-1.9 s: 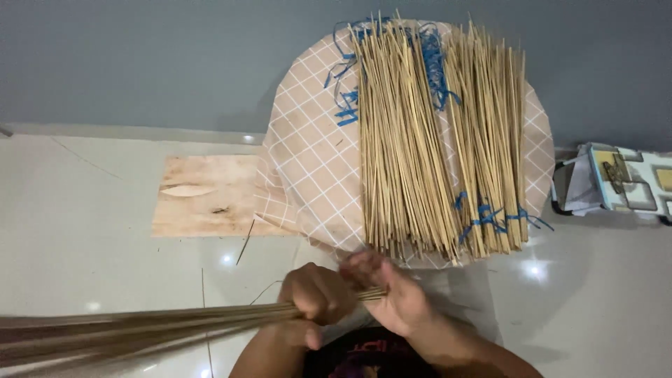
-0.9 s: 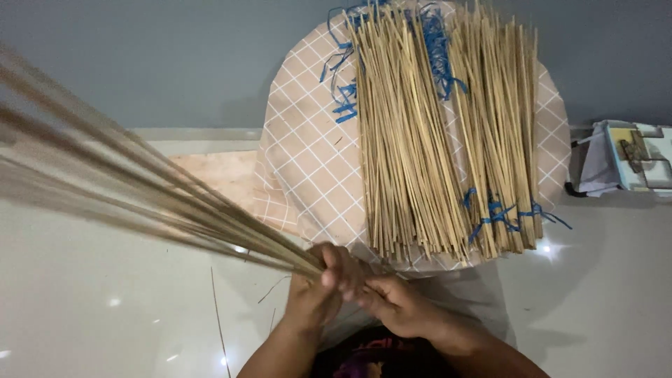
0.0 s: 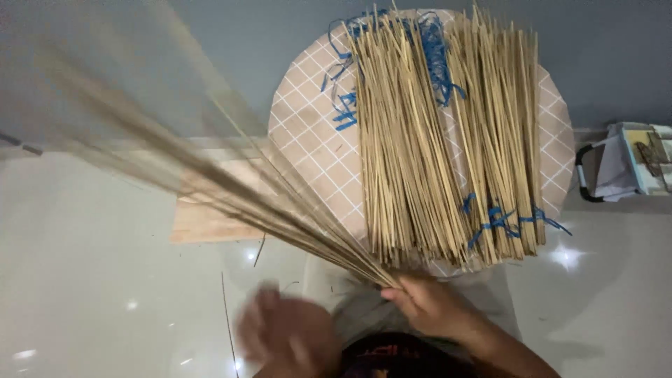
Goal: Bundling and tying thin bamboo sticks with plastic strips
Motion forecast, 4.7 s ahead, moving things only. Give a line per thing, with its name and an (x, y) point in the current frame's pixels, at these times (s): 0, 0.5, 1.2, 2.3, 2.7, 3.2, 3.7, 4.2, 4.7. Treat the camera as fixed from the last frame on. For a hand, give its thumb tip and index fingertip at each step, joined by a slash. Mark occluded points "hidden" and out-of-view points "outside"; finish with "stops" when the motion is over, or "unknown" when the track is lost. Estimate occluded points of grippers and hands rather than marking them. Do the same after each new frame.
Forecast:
bundle of thin bamboo sticks: (242, 200) (279, 321) (283, 286) (354, 308) (326, 303) (306, 318) (333, 339) (274, 279) (419, 187)
blue plastic strip: hidden hidden (336, 77) (384, 305) (432, 292) (392, 279) (420, 304) (420, 322) hidden
left hand: (293, 333)/(268, 306) (367, 292)/(358, 280) (308, 268)/(297, 277) (412, 288)/(426, 243) (436, 298)/(428, 276) (389, 277)/(382, 264) (426, 313)/(432, 274) (417, 314)/(417, 301) (469, 300)/(483, 292)
right hand: (390, 295)/(392, 295) (385, 289)/(379, 264) (340, 98)/(346, 102) (428, 294)/(415, 285) (485, 312)/(458, 301) (397, 294)/(387, 291) (423, 297)/(415, 294) (422, 334)/(418, 338) (457, 293)/(449, 300)

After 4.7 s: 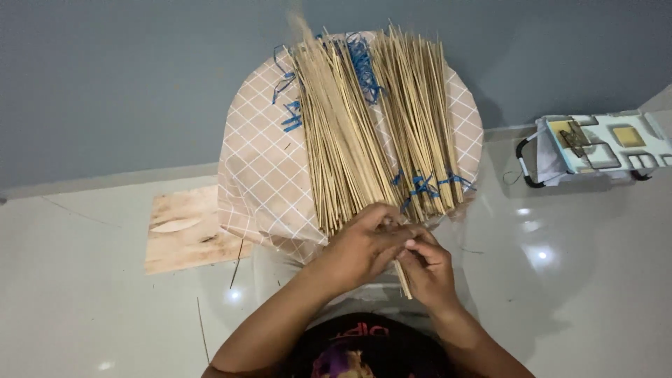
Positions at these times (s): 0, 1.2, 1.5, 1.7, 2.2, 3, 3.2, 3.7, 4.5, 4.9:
bundle of thin bamboo sticks: (352, 158) (333, 192) (334, 199) (334, 202) (331, 201) (330, 201) (329, 201) stops
blue plastic strip: hidden (367, 231) (365, 235) (362, 239) (357, 234) (357, 236) (352, 241) (359, 238) (365, 240) (367, 245)
left hand: (403, 244)/(413, 236) (357, 234)/(365, 224) (363, 238)/(354, 230) (361, 238)/(359, 231) (365, 245)/(342, 229) (362, 251)/(344, 217) (359, 244)/(344, 220) (356, 239)/(342, 207) (361, 247)/(356, 211) (364, 250)/(335, 207)
right hand: (401, 248)/(396, 256) (374, 237)/(370, 232) (371, 234)/(380, 218) (369, 232)/(369, 225) (366, 234)/(374, 223) (362, 237)/(363, 233) (362, 240)/(359, 238) (352, 249)/(356, 234) (356, 250)/(358, 243) (358, 255)/(360, 247)

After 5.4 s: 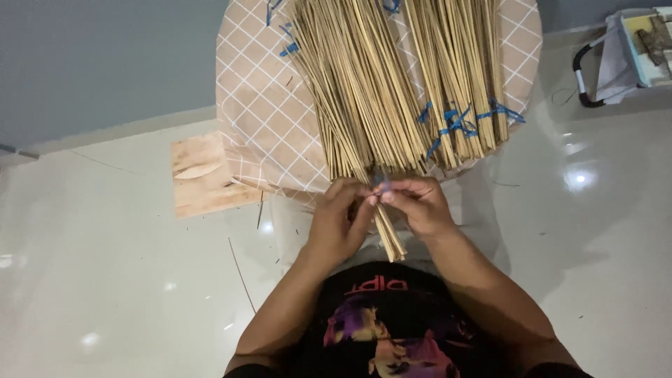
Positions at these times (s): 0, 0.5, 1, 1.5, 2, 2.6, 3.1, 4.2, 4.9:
bundle of thin bamboo sticks: (344, 149) (345, 151) (346, 152) (349, 153) (350, 149) (356, 145) (348, 155) (158, 108) outside
blue plastic strip: (382, 189) (385, 193) (390, 198) (381, 213) (382, 203) (387, 195) (380, 211) (300, 161) (553, 69)
left hand: (373, 200)/(374, 194) (374, 205)/(378, 199) (370, 204)/(356, 197) (374, 211)/(348, 197) (378, 206)/(376, 189) (360, 196)/(358, 200) (373, 189)/(381, 185) (313, 151)/(309, 150) (363, 217)/(370, 198)
right hand: (384, 197)/(382, 189) (384, 196)/(384, 186) (384, 199)/(384, 182) (389, 209)/(386, 211) (386, 199)/(384, 200) (416, 198)/(426, 198) (400, 216)/(406, 201) (418, 214)/(410, 184) (553, 108)/(552, 84)

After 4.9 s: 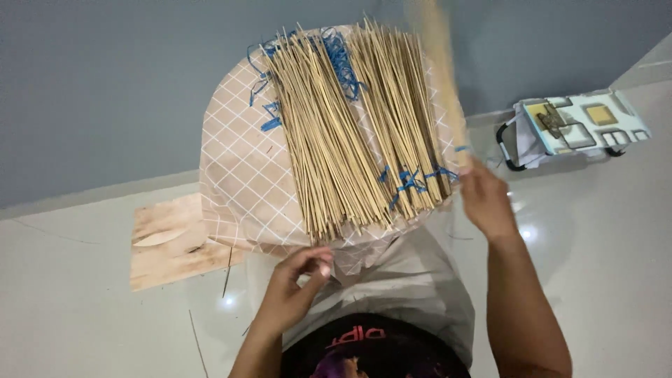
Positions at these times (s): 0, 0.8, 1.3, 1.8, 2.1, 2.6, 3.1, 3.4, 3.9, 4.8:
bundle of thin bamboo sticks: (447, 86) (419, 117) stops
blue plastic strip: (461, 148) (449, 167) (434, 168) stops
small bunch of loose bamboo sticks: hidden hidden hidden hidden hidden (275, 147) (243, 171) (285, 132) (312, 117) (399, 118)
left hand: (329, 271)/(334, 254) outside unknown
right hand: (467, 175)/(464, 158) (474, 183)/(466, 182) (471, 188)/(461, 185) (479, 195)/(475, 186) (425, 219)/(420, 208) (395, 245)/(392, 235) (386, 245)/(382, 237) (359, 224)/(349, 204) (373, 191)/(356, 187) (347, 208)/(341, 197)

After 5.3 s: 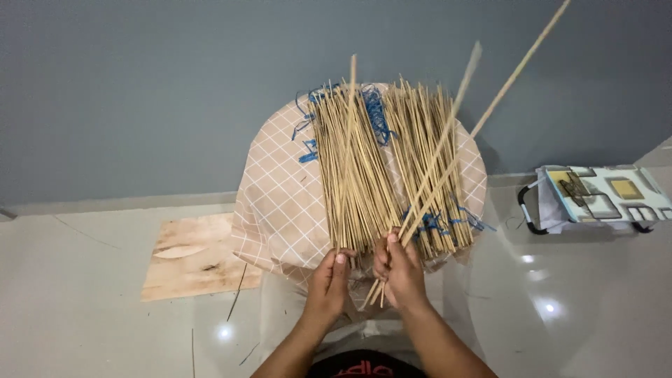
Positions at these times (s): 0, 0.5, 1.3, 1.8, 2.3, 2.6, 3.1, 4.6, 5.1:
small bunch of loose bamboo sticks: (436, 173) (448, 171) (448, 173) (596, 178) (521, 135) (548, 136) (561, 158) (502, 153) (619, 168)
left hand: (344, 257)/(360, 256) (362, 268)/(359, 284) (367, 274)/(366, 276) (337, 254)/(343, 241) (338, 214)/(321, 221) (328, 224)/(325, 220) (304, 219)/(308, 222) (372, 261)/(377, 254) (331, 235)/(332, 228)
right hand: (392, 238)/(383, 236) (370, 253)/(369, 249) (374, 250)/(369, 247) (538, 163)/(525, 177) (486, 162)/(481, 179) (507, 166)/(500, 177) (490, 206)/(484, 212) (389, 238)/(383, 239) (582, 157)/(576, 167)

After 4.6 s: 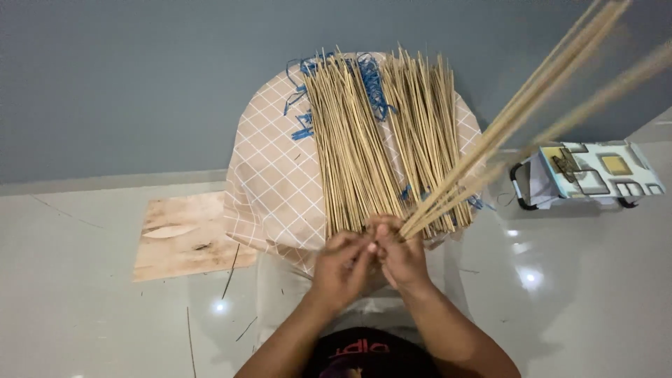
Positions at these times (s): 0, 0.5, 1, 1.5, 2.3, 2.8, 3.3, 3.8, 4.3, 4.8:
small bunch of loose bamboo sticks: (504, 131) (622, 146) (531, 119) (557, 122) (375, 129) (550, 191) (556, 179) (515, 162) (484, 175) (482, 157)
left hand: (368, 245)/(374, 238) (325, 220)/(326, 212) (335, 207)/(311, 208) (305, 208)/(301, 204) (314, 205)/(320, 197) (308, 216)/(301, 220) (277, 230)/(260, 239) (308, 255)/(311, 249) (341, 236)/(360, 245) (351, 245)/(366, 257)
right hand: (385, 222)/(379, 222) (585, 134)/(577, 145) (482, 137)/(470, 151) (509, 144)/(493, 155) (426, 202)/(415, 194) (501, 220)/(479, 223) (495, 218)/(475, 220) (409, 220)/(398, 209) (406, 208)/(391, 219) (396, 212)/(383, 219)

